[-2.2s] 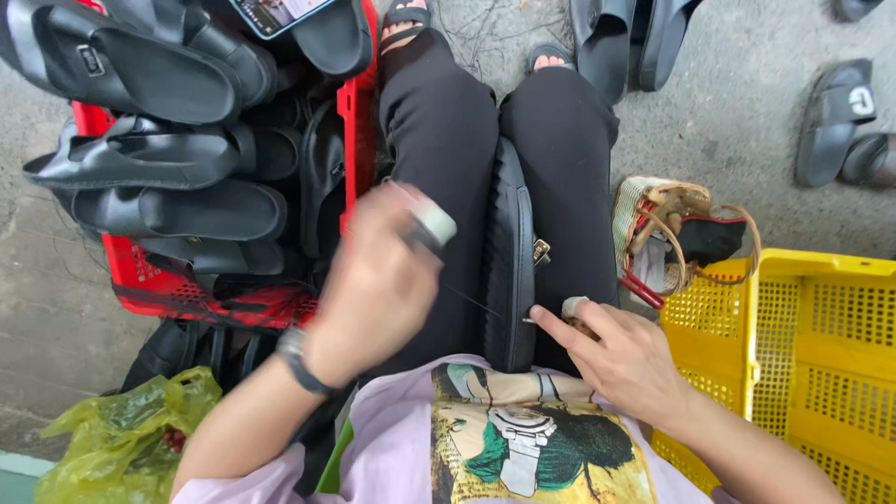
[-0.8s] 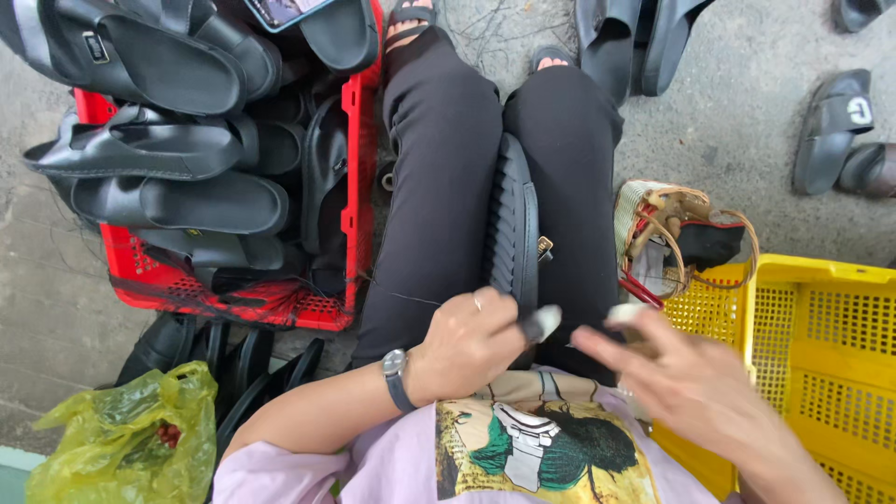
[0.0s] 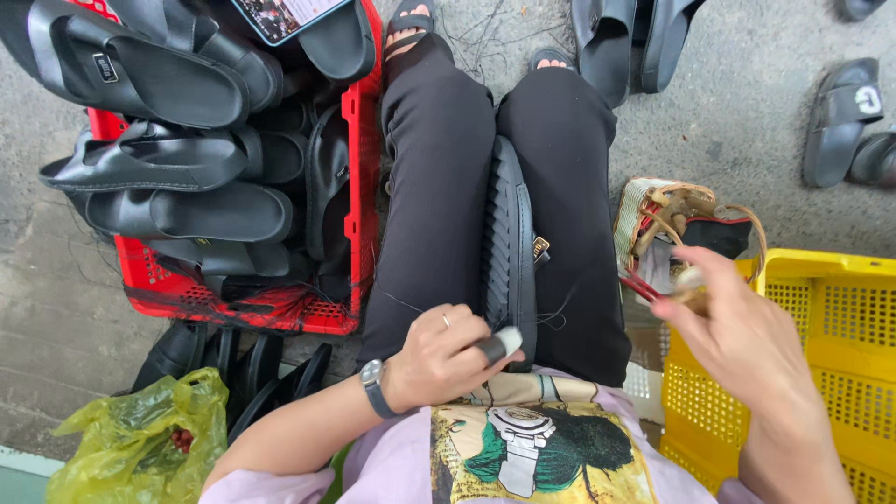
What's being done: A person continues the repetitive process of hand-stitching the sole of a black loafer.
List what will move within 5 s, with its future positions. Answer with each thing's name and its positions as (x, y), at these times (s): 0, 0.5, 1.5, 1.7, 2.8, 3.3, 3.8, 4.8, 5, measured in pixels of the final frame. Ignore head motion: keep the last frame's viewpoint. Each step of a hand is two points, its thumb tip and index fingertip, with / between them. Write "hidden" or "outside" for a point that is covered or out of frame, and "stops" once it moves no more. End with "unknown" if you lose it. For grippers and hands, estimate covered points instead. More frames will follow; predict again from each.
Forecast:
wooden-handled stitching awl: (686, 293) (575, 328) (594, 355) (582, 341) (550, 309) (609, 318) (600, 314) (580, 305) (581, 306)
thin black stitching thread: (554, 311) (570, 300) (498, 293) (498, 249) (492, 301) (553, 305) (580, 312) (473, 271) (407, 247)
left hand: (523, 352)/(478, 356) (530, 350)/(508, 361) (501, 236)/(501, 262) (479, 165)/(480, 207) (499, 358)/(476, 349) (528, 324)/(508, 303) (520, 349)/(486, 352) (404, 182)/(385, 169) (508, 317)/(477, 284)
right hand: (653, 301)/(669, 263) (583, 332)/(570, 318) (565, 347)/(549, 336) (555, 337)/(542, 316) (542, 319)/(552, 311) (611, 333)/(567, 306) (740, 293)/(743, 279) (579, 309)/(540, 288) (576, 311)/(534, 289)

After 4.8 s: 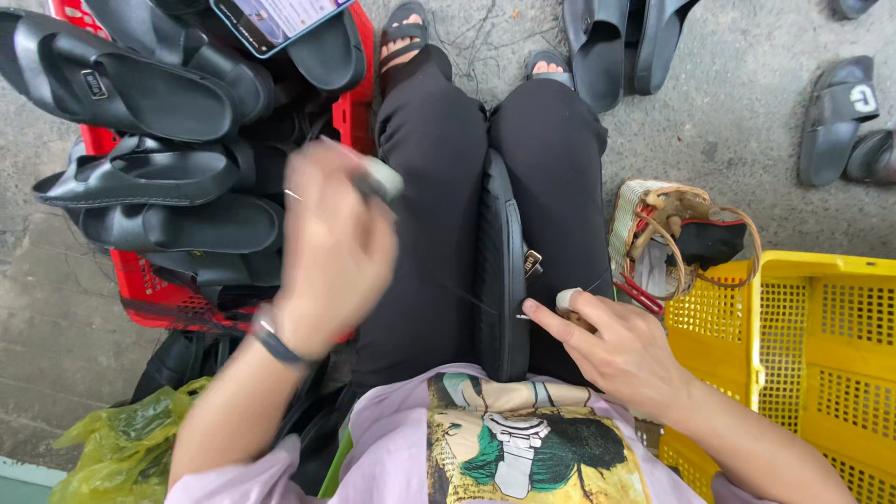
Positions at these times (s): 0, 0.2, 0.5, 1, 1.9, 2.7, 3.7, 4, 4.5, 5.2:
wooden-handled stitching awl: (568, 321) (570, 322) (541, 313) (539, 319) (541, 314) (581, 356) (581, 355) (580, 355) (573, 315) (540, 309)
thin black stitching thread: (461, 291) (395, 264) (390, 269) (383, 310) (485, 309) (405, 299) (572, 315) (395, 311) (449, 261) (476, 298)
left hand: (390, 204)/(370, 191) (498, 333)/(465, 301) (508, 330)/(466, 304) (483, 317)/(482, 307) (495, 331)/(478, 293) (501, 324)/(507, 340) (515, 363)/(480, 335) (489, 329)/(498, 344) (398, 194)/(387, 193) (498, 339)/(474, 331)
right hand: (568, 324)/(529, 304) (565, 327)/(523, 305) (540, 323)/(519, 302) (528, 326)/(522, 305) (554, 330)/(524, 308) (612, 363)/(560, 337) (803, 271)/(789, 247) (553, 358)/(541, 311) (560, 323)/(529, 297) (534, 317)/(531, 302)

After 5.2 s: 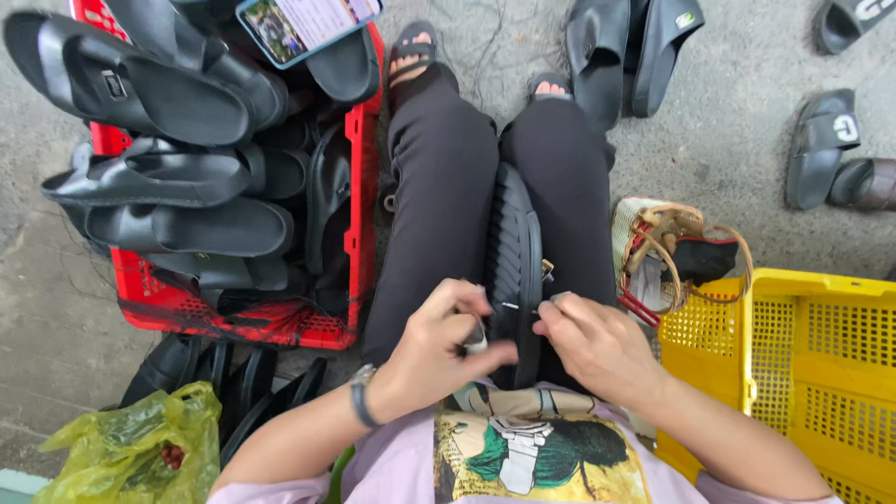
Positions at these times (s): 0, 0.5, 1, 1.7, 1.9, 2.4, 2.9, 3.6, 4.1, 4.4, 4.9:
wooden-handled stitching awl: (549, 315) (602, 326) (595, 329) (586, 333) (571, 316) (556, 304) (556, 310) (566, 331) (589, 349) (580, 320) (576, 301)
thin black stitching thread: (490, 301) (552, 316) (581, 320) (507, 247) (479, 247) (417, 264) (393, 301) (421, 303) (490, 297) (497, 225) (416, 241)
left hand: (511, 341)/(488, 334) (514, 320)/(495, 304) (510, 347)/(490, 362) (492, 177)/(500, 226) (407, 144)/(388, 171) (525, 314)/(485, 293) (504, 328)/(505, 309) (520, 337)/(501, 352) (503, 312)/(500, 326) (476, 125)/(493, 161) (520, 307)/(484, 288)
right hand: (543, 323)/(541, 307) (611, 325)/(567, 303) (733, 359)/(698, 327) (562, 329)/(546, 324) (559, 316)/(541, 300) (564, 316)/(538, 295) (549, 316)/(545, 296) (601, 339)/(575, 320) (560, 349)/(552, 303) (554, 310)/(536, 306) (576, 306)/(538, 284)

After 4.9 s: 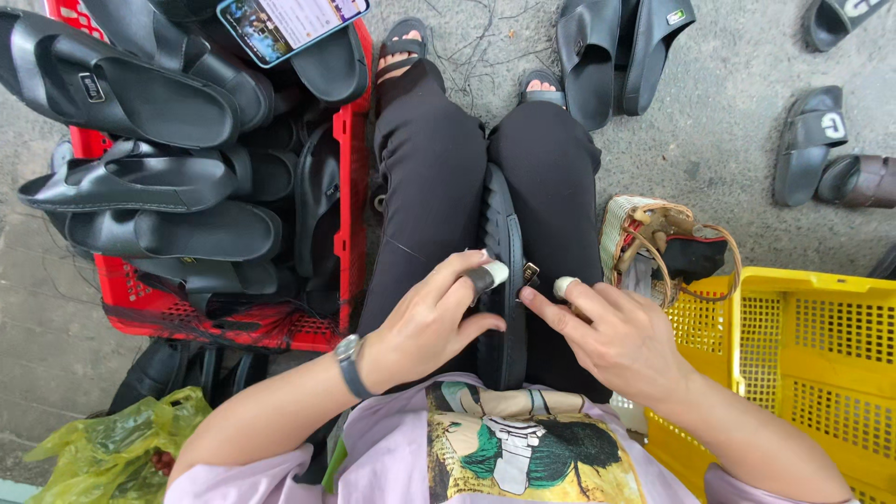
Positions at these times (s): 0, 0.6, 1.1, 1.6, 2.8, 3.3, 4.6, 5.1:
black sandal with metal buckle: (503, 274) (503, 278) (511, 272) (510, 278) (508, 273) (500, 280) (512, 246) (508, 232)
wooden-handled stitching awl: (567, 308) (546, 310) (575, 324) (616, 319) (543, 290) (551, 307) (716, 317) (593, 308)
thin black stitching thread: (403, 251) (486, 302) (410, 293) (558, 299) (399, 248) (385, 295) (580, 293) (529, 265)
left hand: (511, 315)/(473, 297) (494, 319)/(489, 289) (523, 321)/(499, 341) (507, 336)/(464, 316) (521, 306)/(474, 293) (504, 306)/(486, 270) (523, 328)/(470, 310) (515, 163)/(518, 196)
right hand: (567, 314)/(528, 292) (543, 316)/(536, 293) (593, 328)/(563, 315) (625, 328)/(614, 290) (549, 302)/(531, 283) (551, 312)/(534, 292) (635, 364)/(620, 319) (563, 294)/(541, 294)

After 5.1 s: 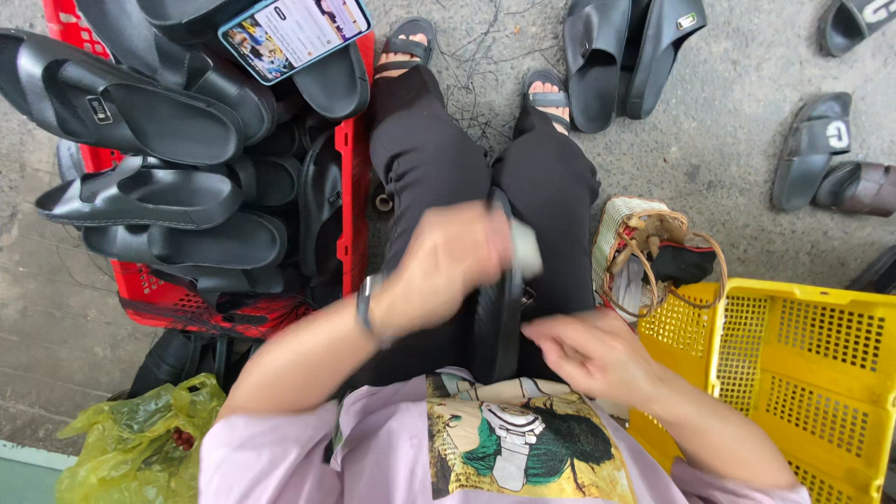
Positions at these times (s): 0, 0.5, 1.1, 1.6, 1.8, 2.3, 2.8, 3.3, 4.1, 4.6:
wooden-handled stitching awl: (571, 351) (563, 315) (536, 313) (573, 328) (579, 345) (627, 332) (566, 324) (568, 309) (545, 309) (560, 321)
thin black stitching thread: (516, 314) (468, 289) (385, 292) (389, 303) (406, 301) (550, 314) (482, 241) (413, 252) (392, 298) (417, 296)
left hand: (504, 242)/(506, 268) (447, 259)/(430, 238) (492, 348)/(468, 343) (493, 328)/(479, 308) (512, 333)/(513, 335) (506, 341)/(461, 327) (476, 150)/(487, 174) (496, 320)/(461, 300) (493, 314)/(471, 257) (515, 351)/(489, 358)
right hand: (546, 336)/(526, 335) (559, 321)/(518, 301) (526, 321)/(521, 302) (581, 331)/(540, 308) (596, 348)/(554, 331) (551, 367)/(546, 300) (542, 316)/(523, 311) (561, 313)/(521, 294) (539, 316)/(524, 293) (568, 330)/(550, 327)

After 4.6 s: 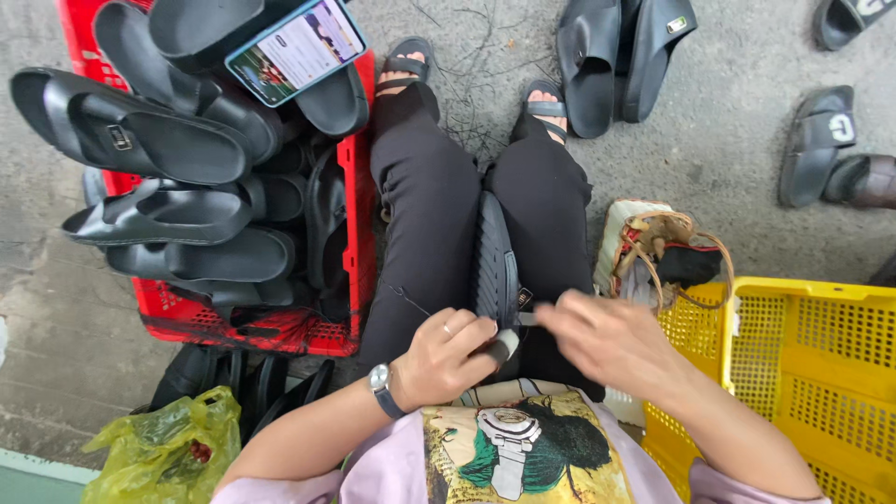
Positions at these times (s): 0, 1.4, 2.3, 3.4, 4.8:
wooden-handled stitching awl: (553, 321) (559, 299) (591, 315) (585, 325) (533, 288)
thin black stitching thread: (413, 301) (398, 256) hidden hidden (378, 292)
left hand: (509, 351)/(486, 359) (497, 311)/(467, 292) (503, 306)/(487, 286) (482, 199)/(503, 238) (478, 323)/(486, 316)
right hand: (562, 330)/(543, 327) (558, 304)/(515, 286) (595, 320)/(546, 290) (551, 310)/(532, 305) (526, 295)/(516, 277)

